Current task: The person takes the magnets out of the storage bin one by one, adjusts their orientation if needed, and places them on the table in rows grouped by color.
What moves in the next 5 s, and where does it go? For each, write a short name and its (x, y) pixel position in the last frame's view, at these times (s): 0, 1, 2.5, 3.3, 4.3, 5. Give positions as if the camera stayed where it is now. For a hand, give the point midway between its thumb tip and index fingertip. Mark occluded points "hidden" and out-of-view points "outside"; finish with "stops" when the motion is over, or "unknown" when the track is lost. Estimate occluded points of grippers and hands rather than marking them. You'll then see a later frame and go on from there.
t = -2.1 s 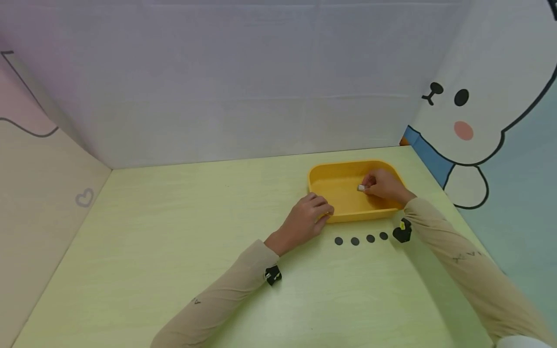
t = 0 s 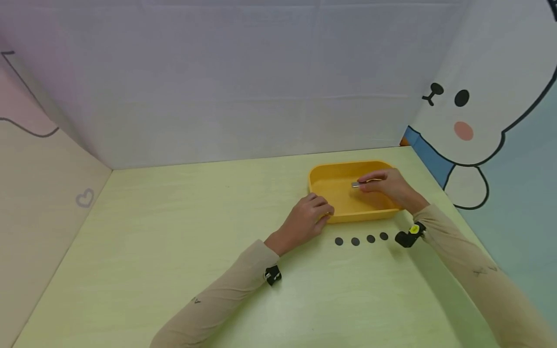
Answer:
silver rectangular magnet: (357, 185) (365, 186) (366, 208) (365, 221) (358, 238) (359, 245)
right hand: (358, 184) (368, 184) (371, 207) (369, 219) (363, 237) (363, 244)

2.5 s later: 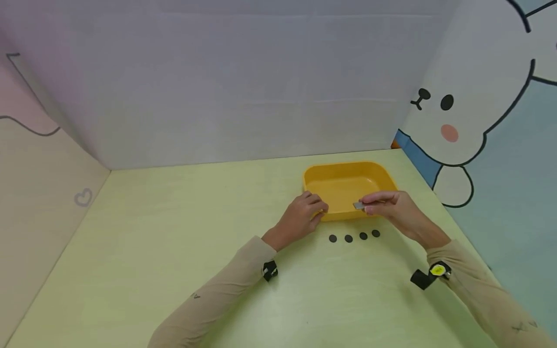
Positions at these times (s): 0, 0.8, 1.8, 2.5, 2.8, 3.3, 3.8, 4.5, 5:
silver rectangular magnet: (359, 205) (358, 217) (352, 234) (353, 240) (351, 244) (345, 250) (343, 254) (344, 259) (342, 262)
right hand: (364, 204) (362, 216) (356, 232) (356, 239) (354, 242) (349, 247) (345, 252) (345, 257) (342, 260)

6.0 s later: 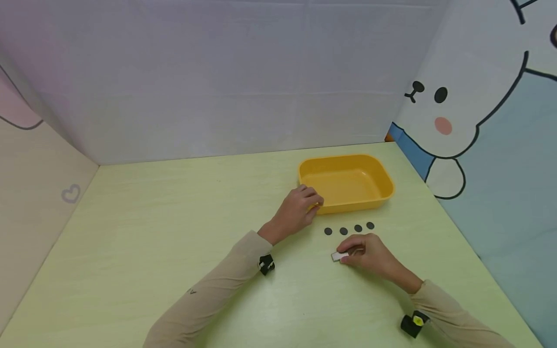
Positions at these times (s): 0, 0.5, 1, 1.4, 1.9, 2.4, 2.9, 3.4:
right hand: (338, 256) (338, 257) (338, 255) (339, 254) (344, 236) (348, 218) (345, 200) (335, 194)

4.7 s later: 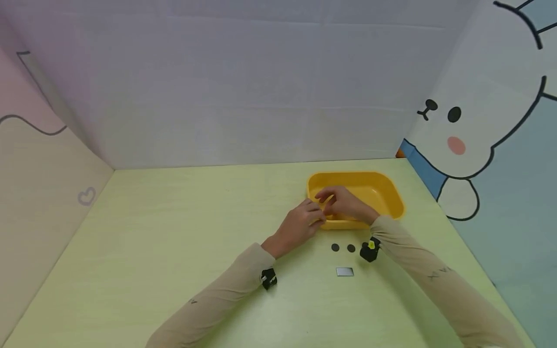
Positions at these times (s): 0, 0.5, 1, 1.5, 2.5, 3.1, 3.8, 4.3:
silver rectangular magnet: hidden hidden hidden hidden (335, 210) (344, 208) (349, 209) (349, 207)
right hand: (320, 205) (315, 206) (313, 205) (316, 208) (335, 211) (343, 207) (348, 208) (350, 204)

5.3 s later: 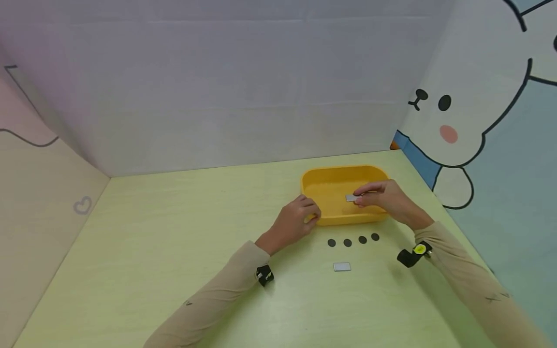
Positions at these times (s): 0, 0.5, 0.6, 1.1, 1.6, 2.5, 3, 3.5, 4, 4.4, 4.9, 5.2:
silver rectangular magnet: (352, 198) (363, 205) (365, 207) (371, 222) (374, 233) (378, 246) (378, 250) (378, 252) (375, 255) stops
right hand: (354, 197) (365, 203) (367, 206) (373, 221) (376, 231) (379, 245) (379, 249) (378, 251) (375, 254) (374, 258) stops

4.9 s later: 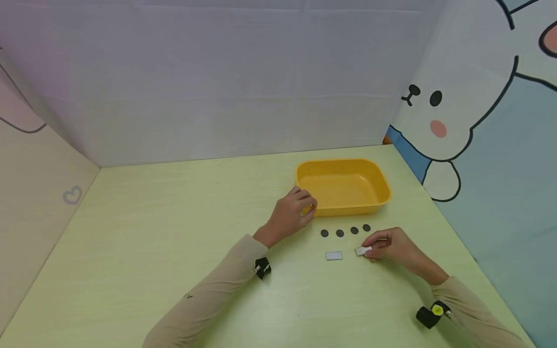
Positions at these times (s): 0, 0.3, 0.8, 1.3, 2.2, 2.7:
silver rectangular magnet: (363, 250) (364, 250) (360, 252) (351, 250) stops
left hand: (313, 210) (313, 210) (305, 210) (279, 215) (288, 211) (300, 220)
right hand: (363, 250) (363, 251) (364, 251) (355, 251) (344, 254) (345, 257)

